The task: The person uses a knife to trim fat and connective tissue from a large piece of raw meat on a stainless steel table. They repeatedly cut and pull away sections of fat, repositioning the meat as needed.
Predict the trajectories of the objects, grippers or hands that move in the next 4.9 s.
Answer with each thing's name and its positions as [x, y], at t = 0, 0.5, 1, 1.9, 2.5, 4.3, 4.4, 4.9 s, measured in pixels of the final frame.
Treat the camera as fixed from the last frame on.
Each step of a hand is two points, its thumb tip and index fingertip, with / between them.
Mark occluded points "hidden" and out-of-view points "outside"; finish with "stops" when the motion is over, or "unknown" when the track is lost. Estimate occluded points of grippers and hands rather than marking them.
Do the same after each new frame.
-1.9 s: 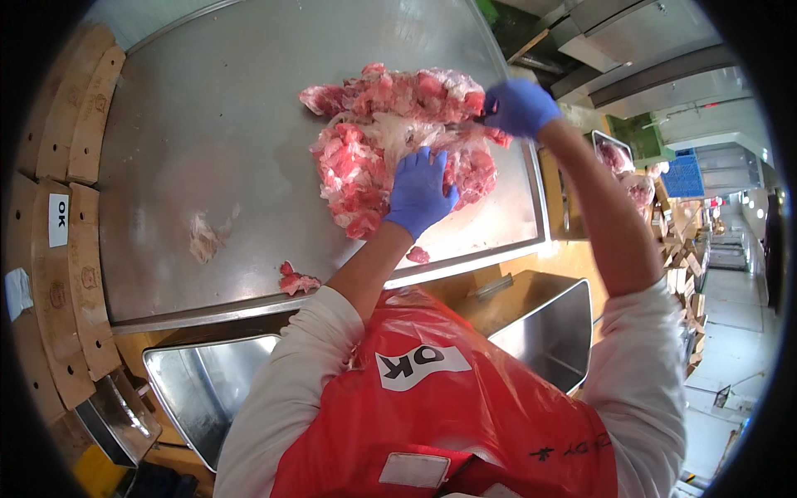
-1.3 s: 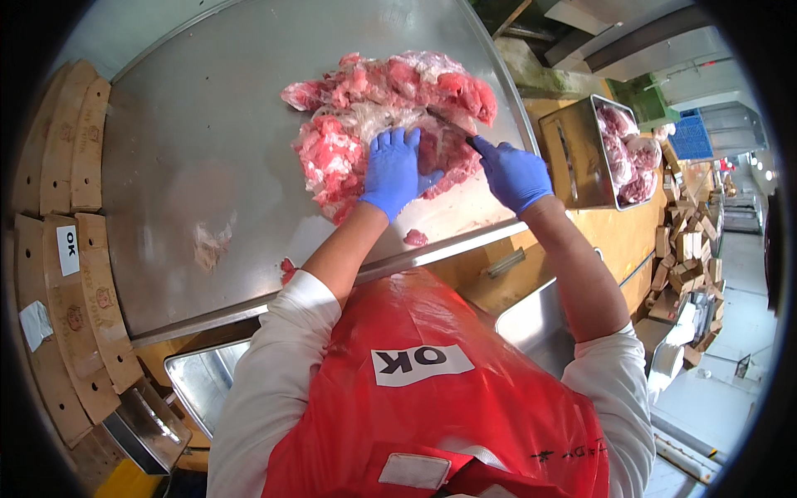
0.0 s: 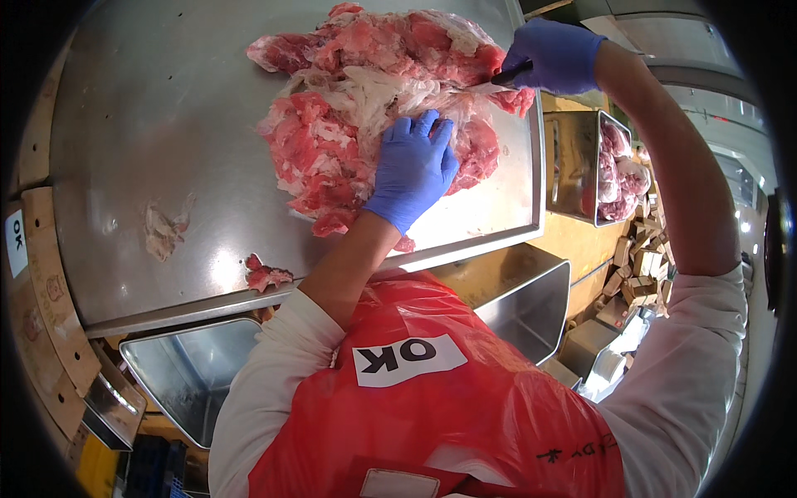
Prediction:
large piece of raw meat: [384, 102] [384, 95] [393, 102] [385, 111] [379, 86] [368, 93] [368, 92] [354, 88]
black-handled knife: [496, 82] [524, 109] [494, 181] [473, 193] stops
pale sheet of connective tissue: [380, 96] [380, 96] [380, 96] [371, 102] [366, 82] [398, 79] [397, 79] [418, 89]
left hand: [447, 149]/[450, 125] [449, 129]/[440, 97] [419, 155]/[401, 117] [424, 180]/[408, 140] [413, 148]/[397, 112] [396, 102]/[390, 100] [396, 101]/[390, 99] [442, 114]/[431, 105]
right hand: [519, 80]/[513, 73] [541, 132]/[538, 113] [504, 190]/[518, 177] [438, 88]/[451, 29] [428, 51]/outside [393, 50]/outside [392, 50]/outside [384, 49]/outside

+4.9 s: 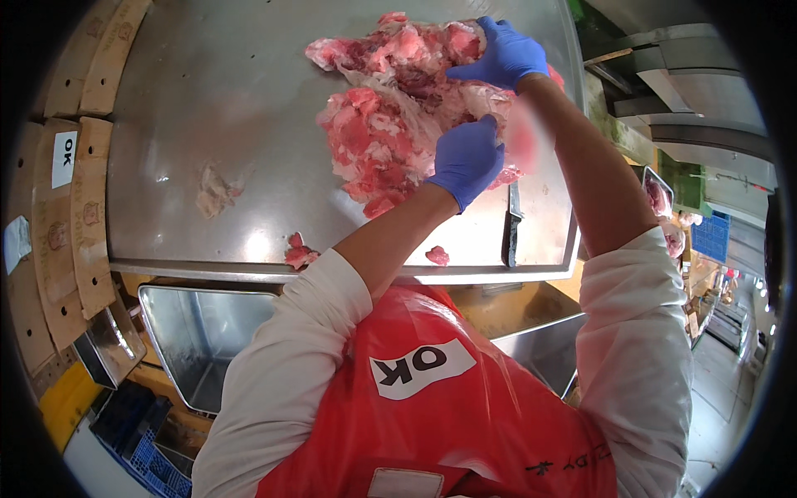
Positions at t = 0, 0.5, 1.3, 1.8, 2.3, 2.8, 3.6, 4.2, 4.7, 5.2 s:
large piece of raw meat: [423, 103] [426, 106] [427, 108] [428, 107] [430, 113] [428, 113] [434, 120] [431, 115] [436, 119] [442, 126]
pale sheet of connective tissue: [479, 115] [469, 131] [479, 102] [491, 109] [497, 121] [496, 121] [503, 164] [491, 141] [474, 140] [414, 158]
left hand: [497, 142]/[488, 132] [464, 169]/[454, 156] [483, 108]/[468, 105] [497, 128]/[488, 120] [508, 131]/[500, 124] [503, 127]/[494, 122] [520, 200]/[515, 187] [496, 97]/[489, 90] [484, 115]/[477, 115] [409, 139]/[400, 137]
right hand: [455, 74]/[480, 21] [454, 72]/[479, 18] [464, 82]/[480, 22] [465, 84]/[478, 26] [470, 89]/[484, 30] [466, 86]/[474, 30] [471, 87]/[485, 30] [463, 83]/[479, 30] [468, 87]/[487, 35] [468, 89]/[489, 37]

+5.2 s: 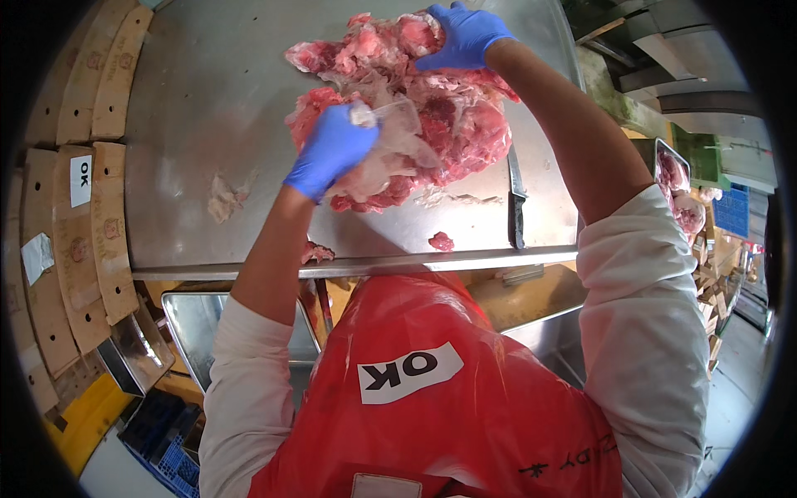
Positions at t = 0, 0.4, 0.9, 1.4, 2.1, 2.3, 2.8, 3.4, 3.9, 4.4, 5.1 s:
large piece of raw meat: [405, 108] [406, 110] [397, 108] [403, 118] stops
pale sheet of connective tissue: [384, 143] [266, 138] [280, 126] [257, 184] [320, 168] [310, 167] [261, 182] [255, 184] [235, 191] [247, 183] [247, 183]
left hand: [374, 125]/[367, 126] [252, 116]/[239, 113] [327, 129]/[310, 119] [260, 156]/[261, 154] [375, 118]/[380, 118] [321, 114]/[327, 119] [240, 164]/[218, 153] [319, 154]/[316, 151] [254, 172]/[246, 160] [349, 152]/[350, 145] [175, 195]/[173, 189]
right hand: [420, 68]/[438, 16] [418, 69]/[430, 14] [421, 66]/[415, 10] [419, 78]/[391, 23] [418, 81]/[391, 27] [417, 81]/[390, 27] [423, 81]/[393, 27] [428, 80]/[398, 22] [426, 79]/[394, 22] [410, 76]/[398, 24] [392, 70]/[395, 23]

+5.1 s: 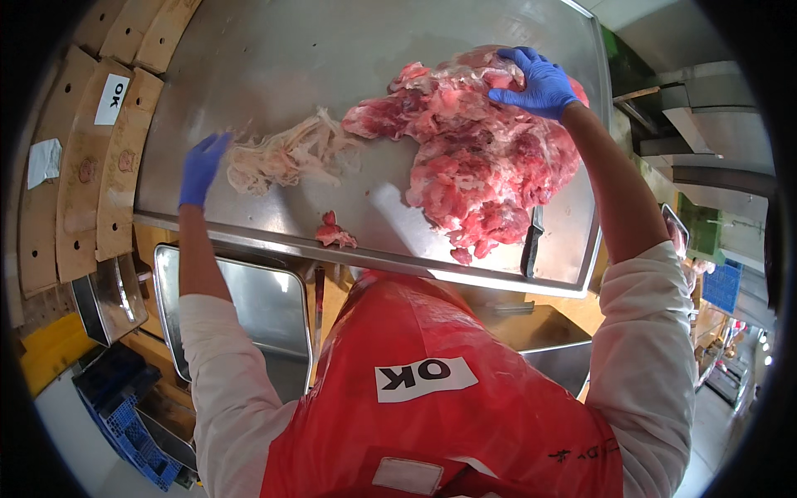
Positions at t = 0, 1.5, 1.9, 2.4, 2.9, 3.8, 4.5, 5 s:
large piece of raw meat: [483, 144] [483, 141] [515, 159] [480, 146] [513, 157] [500, 137] [509, 161] [509, 165]
black-handled knife: [534, 234] [563, 221] [567, 220] [579, 221] [579, 221] [579, 221] [579, 221] hidden
left hand: [223, 138]/[219, 132] [426, 201]/[409, 138] [535, 115]/[543, 63] [521, 56]/[507, 41] [546, 102]/[544, 59] [520, 48]/[493, 32] [415, 99]/[403, 97] [511, 85]/[494, 68]
right hand: [492, 95]/[502, 54] [554, 239]/[563, 235] [557, 236]/[564, 234] [562, 212]/[575, 204] [537, 148]/[545, 125] [551, 119]/[570, 102] [568, 232]/[569, 223] [572, 243]/[558, 223]

